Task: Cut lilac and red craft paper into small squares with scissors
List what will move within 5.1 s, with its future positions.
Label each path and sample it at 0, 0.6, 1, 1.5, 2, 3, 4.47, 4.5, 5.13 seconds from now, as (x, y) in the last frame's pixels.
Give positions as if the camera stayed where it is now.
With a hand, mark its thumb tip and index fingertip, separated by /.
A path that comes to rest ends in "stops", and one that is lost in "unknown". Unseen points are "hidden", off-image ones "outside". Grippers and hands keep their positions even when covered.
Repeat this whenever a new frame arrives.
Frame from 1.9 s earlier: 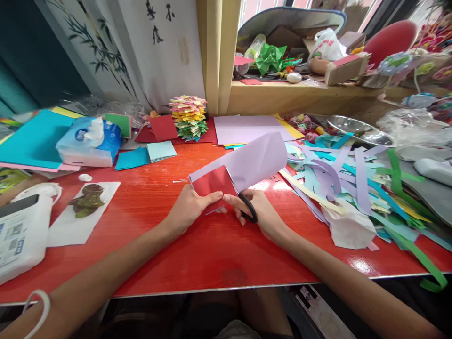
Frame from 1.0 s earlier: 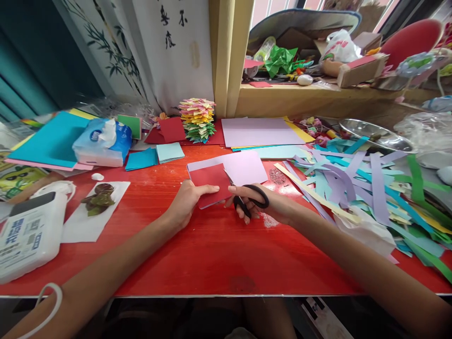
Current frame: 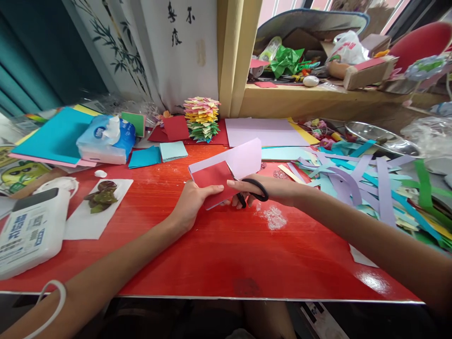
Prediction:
black-handled scissors: (247, 189) (250, 193) (251, 197) (250, 198) (251, 197) (255, 199) (256, 193) (254, 193) (250, 193)
red paper square: (214, 180) (217, 179) (218, 180) (218, 180) (221, 182) (225, 185) (229, 195) stops
large lilac paper sheets: (242, 159) (241, 156) (246, 154) (247, 155) (249, 157) (251, 158) (259, 159) (259, 159) (271, 166)
left hand: (226, 185)/(229, 185) (230, 184)/(234, 183) (232, 186)/(234, 184) (231, 186)/(232, 187) (236, 188)/(238, 190) (240, 195)/(240, 185) (242, 199)/(241, 196) (242, 200)/(241, 197) (239, 200)/(243, 201)
right hand: (228, 183)/(235, 206) (229, 187)/(238, 203) (233, 190)/(243, 205) (232, 193)/(244, 206) (232, 192)/(242, 205) (233, 191)/(248, 203) (233, 188)/(247, 202) (234, 188)/(248, 202) (235, 189)/(240, 205)

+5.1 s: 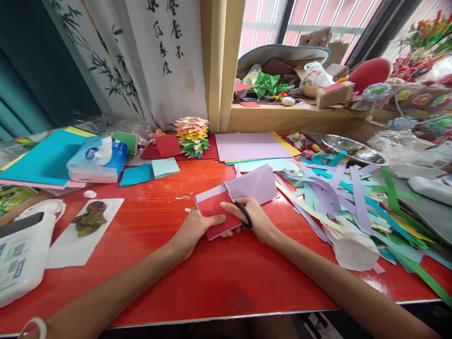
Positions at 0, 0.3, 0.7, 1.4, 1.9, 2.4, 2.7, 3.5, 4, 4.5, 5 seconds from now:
black-handled scissors: (239, 207) (238, 205) (245, 198) (250, 190) (250, 194) (245, 211) (245, 213) (242, 212) stops
red paper square: (218, 211) (218, 211) (218, 215) (219, 196) (216, 197) (194, 180) (200, 185) (201, 187) (203, 188) (204, 189) (205, 191)
large lilac paper sheets: (253, 185) (256, 186) (265, 186) (249, 193) stops
stack of small lilac paper squares: hidden hidden (218, 194) (238, 185) (235, 185) (213, 169) (221, 175) (223, 175) stops
left hand: (229, 215)/(233, 216) (228, 216)/(231, 213) (227, 225)/(230, 220) (213, 198)/(210, 186) (223, 204)/(221, 203) (204, 186)/(203, 187) (209, 192)/(210, 196) (211, 193)/(209, 195) (212, 194)/(208, 196) (214, 196)/(211, 196) (215, 198)/(214, 201)
right hand: (224, 205)/(231, 219) (223, 204)/(231, 218) (231, 196)/(231, 206) (239, 197)/(242, 197) (236, 199)/(236, 192) (228, 214)/(231, 220) (227, 217)/(231, 223) (225, 216)/(234, 223) (225, 215)/(234, 222) (224, 214)/(230, 219) (223, 216)/(231, 218)

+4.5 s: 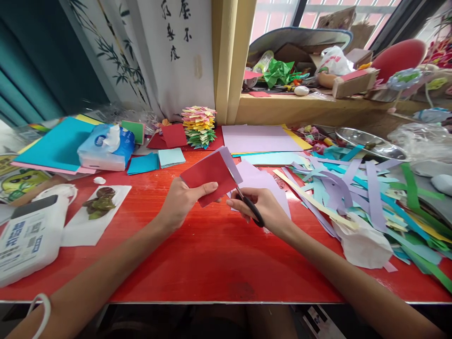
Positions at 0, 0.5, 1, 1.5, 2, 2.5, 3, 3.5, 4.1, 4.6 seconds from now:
red paper square: (209, 176) (210, 178) (214, 183) (215, 184) (216, 185) (217, 186) (218, 186) (219, 187) (221, 190) (222, 193)
left hand: (219, 183)/(216, 184) (221, 186)/(219, 190) (225, 189)/(222, 197) (227, 191)/(226, 200) (226, 195)/(225, 202) (227, 196)/(225, 203) (229, 198)/(225, 203) (229, 199)/(218, 211) (234, 203)/(219, 212) (234, 203)/(229, 203)
right hand: (229, 202)/(235, 208) (228, 204)/(236, 207) (229, 201)/(238, 210) (229, 201)/(235, 174) (228, 203)/(242, 167) (228, 201)/(241, 166) (228, 199)/(246, 163) (228, 199)/(245, 163) (229, 199)/(241, 165) (229, 200)/(230, 184)

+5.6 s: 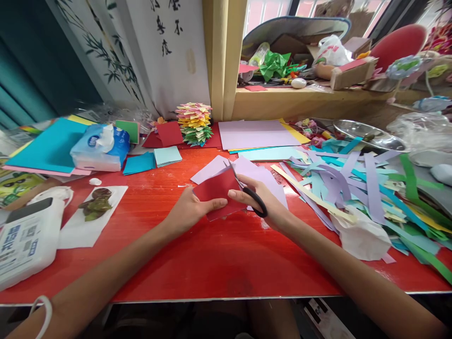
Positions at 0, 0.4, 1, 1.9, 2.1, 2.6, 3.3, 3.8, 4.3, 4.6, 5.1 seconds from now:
black-handled scissors: (249, 194) (247, 195) (248, 195) (247, 192) (253, 179) (327, 155) (279, 180) (283, 182) stops
red paper square: (218, 189) (218, 190) (220, 193) (223, 197) (223, 195) (217, 188) (218, 185) (221, 185) (210, 186) (215, 210) (215, 210)
stack of small lilac paper squares: hidden hidden hidden hidden hidden hidden hidden (227, 203) (243, 167) (229, 185) (228, 185)
short lilac paper strips: (240, 178) (240, 179) (242, 181) (247, 185) (250, 181) (299, 164) (291, 158) stops
left hand: (229, 200)/(229, 191) (229, 199)/(228, 194) (229, 201)/(228, 194) (229, 206)/(229, 198) (229, 204)/(228, 199) (225, 193)/(223, 194) (224, 190)/(220, 195) (218, 185)/(215, 183) (207, 183)/(206, 186) (211, 179)/(210, 168) (216, 185)/(216, 178)
right hand: (228, 193)/(226, 178) (225, 194)/(235, 195) (226, 195)/(240, 196) (229, 193)/(244, 201) (245, 171)/(252, 185) (333, 140)/(328, 150) (276, 177)/(275, 169) (231, 192)/(231, 200) (253, 170)/(246, 173) (242, 180)/(244, 190) (243, 182)/(245, 192)

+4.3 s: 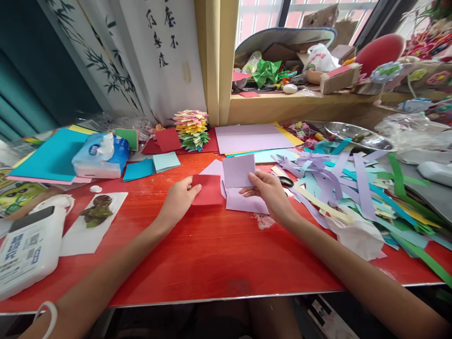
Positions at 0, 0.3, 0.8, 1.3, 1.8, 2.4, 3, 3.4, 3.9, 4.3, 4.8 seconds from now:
black-handled scissors: (282, 181) (282, 181) (282, 181) (282, 181) (282, 181) (282, 181) (282, 181) (282, 181) (274, 185) (273, 180) (232, 201)
red paper square: (207, 190) (212, 213) stops
stack of small lilac paper squares: (239, 171) (226, 188) (224, 188) (223, 192) (223, 192) (224, 191) (219, 184) (215, 184) (205, 184) (200, 181) (187, 174)
left hand: (205, 188)/(204, 190) (208, 183)/(207, 173) (213, 189)/(213, 182) (216, 192)/(217, 185) (217, 194)/(217, 195) (216, 191)/(218, 190) (215, 188)/(216, 182) (224, 198)/(225, 196) (214, 189)/(213, 186) (209, 183)/(208, 180) (197, 178)/(194, 170)
right hand: (248, 174)/(242, 177) (238, 184)/(240, 193) (238, 185)/(242, 194) (237, 189)/(240, 197) (236, 190)/(241, 198) (234, 191)/(230, 193) (230, 195)/(235, 204) (224, 199)/(227, 211) (283, 189)/(282, 184) (276, 183)/(280, 182) (223, 210)/(231, 215)

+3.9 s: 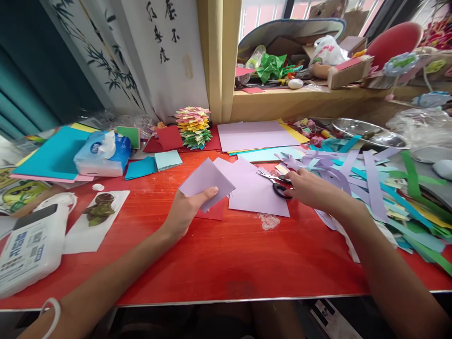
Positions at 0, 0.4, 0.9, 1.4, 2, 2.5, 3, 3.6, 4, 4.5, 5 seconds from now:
black-handled scissors: (278, 184) (278, 178) (235, 201) (237, 202) (236, 204) (237, 204) (237, 203) (241, 201) (243, 204) (243, 205) (252, 186)
stack of small lilac paper squares: (207, 182) (201, 179) (188, 172) (198, 180) (202, 185) (202, 186) (201, 185) (201, 182) (199, 179) stops
left hand: (217, 187)/(215, 184) (211, 182)/(210, 178) (199, 176)/(195, 168) (210, 184)/(207, 187) (214, 189)/(211, 189) (214, 190)/(211, 190) (212, 188)/(210, 189) (211, 186)/(205, 186) (209, 184)/(204, 184) stops
right hand: (288, 187)/(287, 182) (281, 181)/(285, 180) (226, 209)/(234, 215) (225, 206)/(236, 215) (223, 208)/(230, 218) (223, 208)/(234, 221) (223, 207)/(237, 221) (228, 204)/(246, 224) (227, 208)/(245, 226) (228, 210)/(249, 225) (239, 188)/(257, 207)

